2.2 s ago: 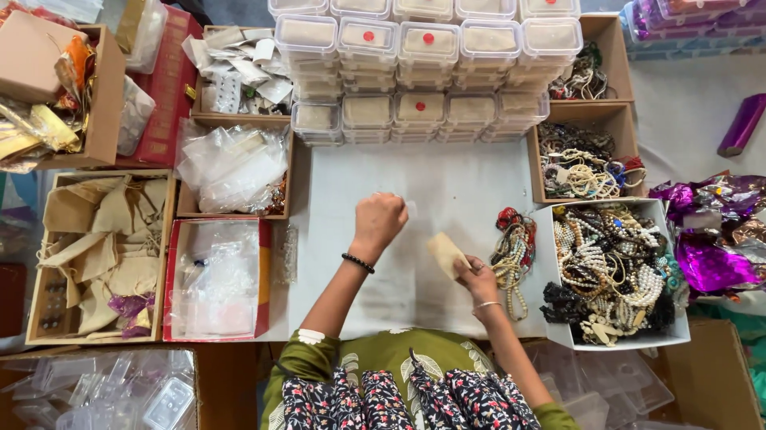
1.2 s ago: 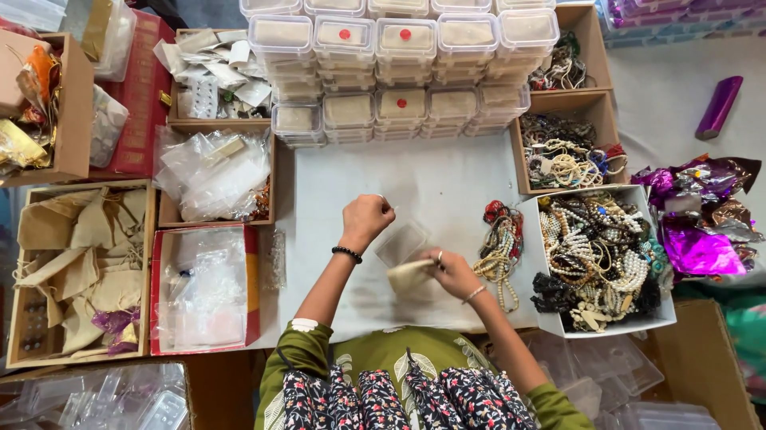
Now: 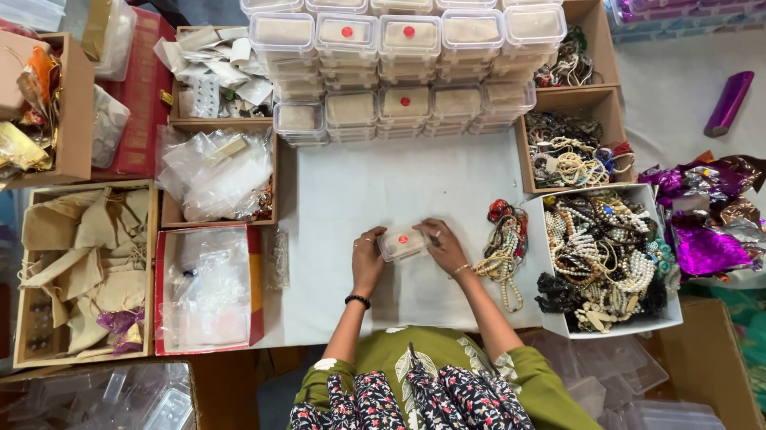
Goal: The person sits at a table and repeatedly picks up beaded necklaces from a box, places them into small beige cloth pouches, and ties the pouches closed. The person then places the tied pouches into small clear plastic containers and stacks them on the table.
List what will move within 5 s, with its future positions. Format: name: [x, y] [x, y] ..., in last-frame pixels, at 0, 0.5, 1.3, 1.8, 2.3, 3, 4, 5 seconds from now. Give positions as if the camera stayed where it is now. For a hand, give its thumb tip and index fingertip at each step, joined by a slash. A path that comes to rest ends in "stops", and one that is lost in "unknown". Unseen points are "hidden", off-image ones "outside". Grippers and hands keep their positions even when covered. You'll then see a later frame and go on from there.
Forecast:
clear plastic container with red dot: [402, 244] [401, 248] [370, 226] [289, 112] [282, 106] stops
beige cloth pouch: [402, 244] [401, 248] [370, 226] [289, 111] [282, 106] stops
bunch of multicolored bead necklaces: [504, 247] [504, 247] [504, 247] [504, 247] [504, 247] [490, 227] [470, 240] [470, 240]
cream beaded necklace: hidden hidden hidden hidden hidden hidden [552, 153] [572, 117]
left hand: [389, 247]/[383, 229] [392, 269]/[385, 245] [387, 264]/[349, 238] [368, 253]/[350, 236] [363, 252]/[350, 237] [365, 230]/[359, 218] [382, 217]/[397, 221] [390, 218]/[406, 224]
right hand: [433, 247]/[416, 227] [420, 263]/[414, 237] [391, 234]/[388, 217] [314, 133]/[312, 108] [317, 181]/[312, 152] [494, 222]/[504, 200] [542, 157]/[546, 144] [570, 106]/[578, 99]

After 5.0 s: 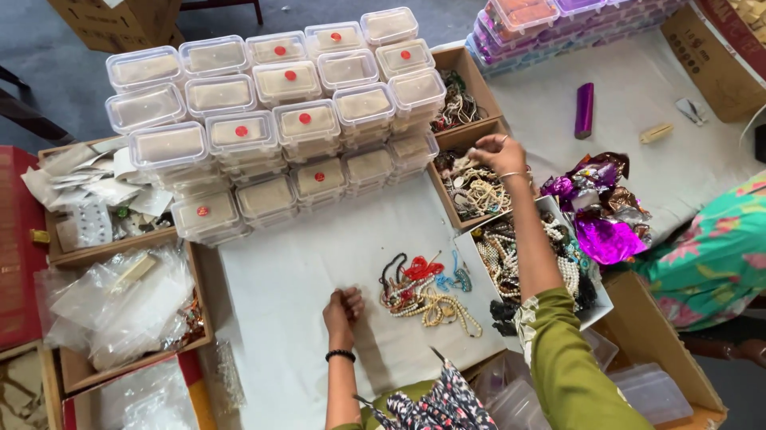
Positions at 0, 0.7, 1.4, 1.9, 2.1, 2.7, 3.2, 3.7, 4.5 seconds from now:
cream beaded necklace: [476, 161] [363, 237] [355, 283] [338, 273] [339, 271] [352, 285] [342, 285] [347, 283] [323, 290]
left hand: [336, 290]/[354, 291] [330, 254]/[357, 256] [347, 273]/[362, 283] [323, 274]/[342, 270] [311, 275]/[337, 268] [328, 275]/[353, 277] [321, 272]/[348, 279] [343, 283]/[345, 298] [304, 292]/[301, 284]
right hand: [472, 153]/[477, 145] [383, 231]/[384, 213] [373, 278]/[349, 257] [352, 274]/[351, 269] [359, 265]/[360, 259] [364, 275]/[357, 265] [370, 268]/[355, 253] [356, 267]/[329, 272] [328, 277]/[319, 270]

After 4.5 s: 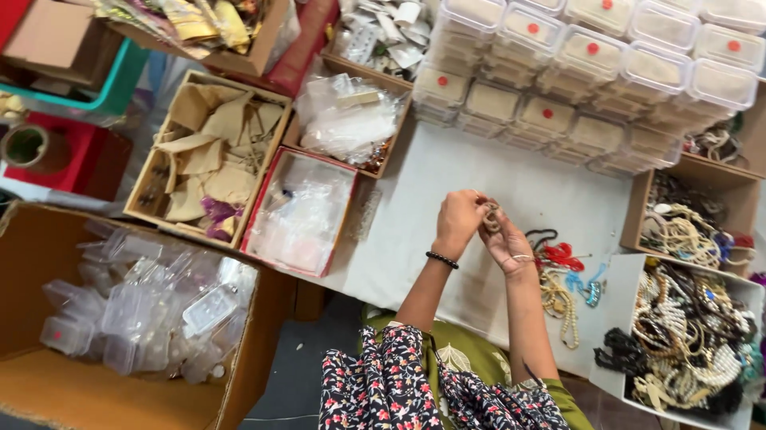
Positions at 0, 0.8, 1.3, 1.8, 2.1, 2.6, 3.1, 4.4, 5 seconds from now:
cream beaded necklace: [491, 217] [491, 242] [491, 241] [492, 239] [490, 240] [493, 243] [497, 245] [502, 249] [495, 249]
small blue-handled scissors: [286, 193] [286, 193] [301, 206] [304, 200] [295, 196] [210, 236] [22, 212] [305, 234] [297, 210]
left hand: [484, 206]/[485, 199] [337, 219]/[331, 205] [298, 219]/[295, 214] [312, 206]/[303, 203] [314, 201]/[293, 185] [205, 245]/[196, 236] outside [301, 230]/[310, 225] [306, 221]/[295, 202]
right hand: [498, 212]/[491, 202] [489, 238]/[492, 226] [490, 238]/[492, 227] [490, 236]/[493, 224] [488, 236]/[492, 225] [491, 239]/[494, 227] [494, 241]/[498, 230] [499, 243]/[504, 233] [494, 246]/[499, 236]

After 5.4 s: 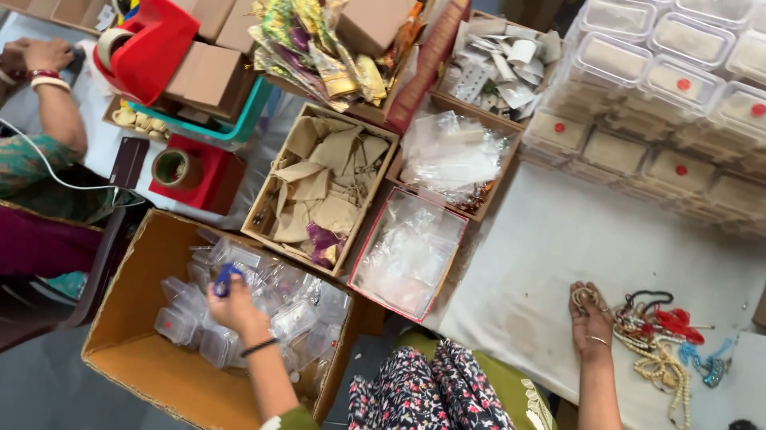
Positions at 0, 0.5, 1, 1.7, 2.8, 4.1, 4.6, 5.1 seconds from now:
cream beaded necklace: [585, 299] [587, 294] [578, 294] [576, 296] [546, 290] [592, 304] [595, 303] [600, 303]
beige cloth pouch: hidden hidden hidden hidden [428, 200] [572, 278] [577, 292] [590, 295]
left hand: [236, 274]/[218, 276] outside [272, 278]/[263, 275] [289, 268]/[280, 266] [433, 215]/[430, 214] [604, 307]/[603, 301] [598, 305]/[595, 299] [601, 311]/[599, 305]
right hand: [584, 296]/[588, 282] [586, 291]/[591, 278] [578, 290]/[582, 278] [577, 292]/[578, 280] [549, 285]/[538, 273] [592, 299]/[584, 290] [585, 306]/[587, 293] [594, 308]/[597, 299]

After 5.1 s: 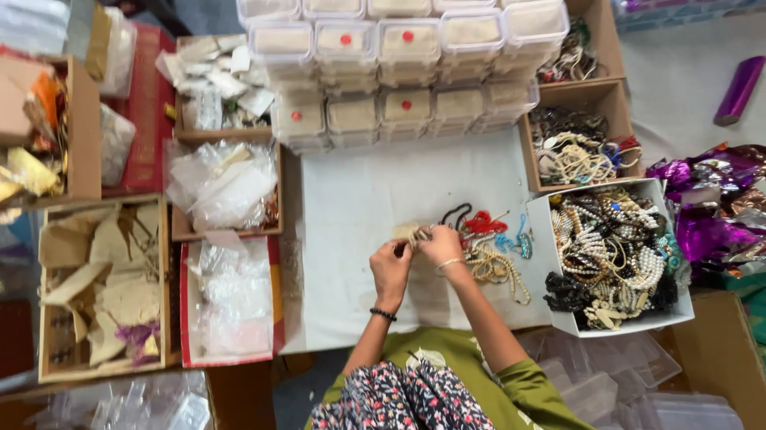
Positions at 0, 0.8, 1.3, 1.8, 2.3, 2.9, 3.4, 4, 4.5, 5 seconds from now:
bunch of multicolored bead necklaces: [487, 245] [487, 245] [487, 245] [486, 231] [494, 228] [505, 230] stops
beige cloth pouch: [406, 234] [401, 237] [411, 239] [409, 234] [410, 238] [408, 231] [413, 239] [421, 224] [414, 239] [417, 234]
left hand: [408, 244]/[407, 240] [404, 245]/[407, 242] [403, 243]/[404, 241] [402, 266]/[407, 253] [390, 258]/[390, 248] [409, 251]/[412, 247] [410, 275]/[413, 261] [406, 229]/[409, 225] [401, 236]/[400, 235] [405, 234]/[399, 229]
right hand: [419, 241]/[420, 232] [417, 245]/[419, 232] [433, 231]/[429, 225] [478, 232]/[470, 235] [487, 239]/[486, 231] [422, 249]/[420, 246] [439, 262]/[431, 255] [435, 227]/[433, 223] [422, 232]/[425, 226] [418, 229]/[432, 220]

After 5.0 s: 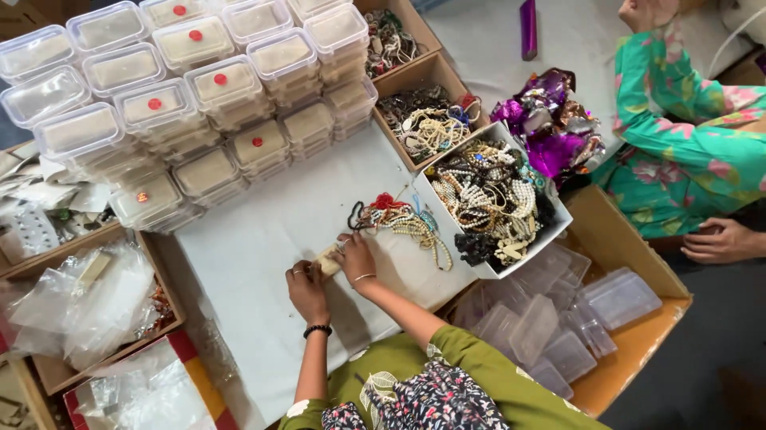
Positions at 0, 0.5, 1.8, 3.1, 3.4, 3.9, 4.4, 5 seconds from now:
beige cloth pouch: [329, 259] [325, 259] [371, 228] [327, 275] [338, 272] [356, 247] [385, 277] [343, 243]
clear plastic container: hidden hidden hidden hidden [313, 267] [342, 250] [347, 250] [342, 257]
left hand: [317, 264]/[309, 263] [307, 266]/[321, 277] outside unknown
right hand: [329, 254]/[338, 239] [317, 268]/[321, 263] [371, 223]/[369, 222] [331, 274]/[329, 268] [340, 275]/[327, 242] [355, 259]/[355, 237] [385, 276]/[380, 254] [345, 245]/[352, 233]

